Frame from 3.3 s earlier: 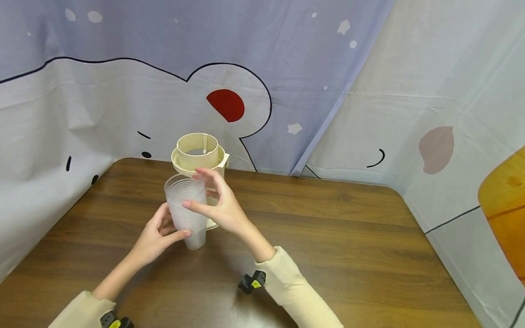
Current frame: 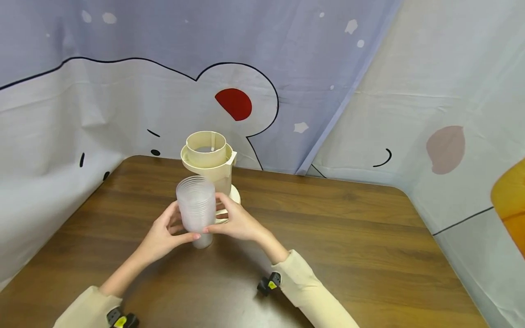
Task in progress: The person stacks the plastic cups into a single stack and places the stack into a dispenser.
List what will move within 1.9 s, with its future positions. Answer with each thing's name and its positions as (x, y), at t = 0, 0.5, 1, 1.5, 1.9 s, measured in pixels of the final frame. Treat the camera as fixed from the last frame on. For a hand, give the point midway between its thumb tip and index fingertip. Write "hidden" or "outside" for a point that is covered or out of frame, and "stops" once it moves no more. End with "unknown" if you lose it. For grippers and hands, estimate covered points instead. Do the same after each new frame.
stack of clear plastic cups: (198, 210) (202, 208) (207, 195) (209, 179) (208, 161)
left hand: (195, 214) (199, 211) (200, 204) (203, 187) (200, 170)
right hand: (207, 212) (211, 210) (217, 199) (220, 183) (219, 167)

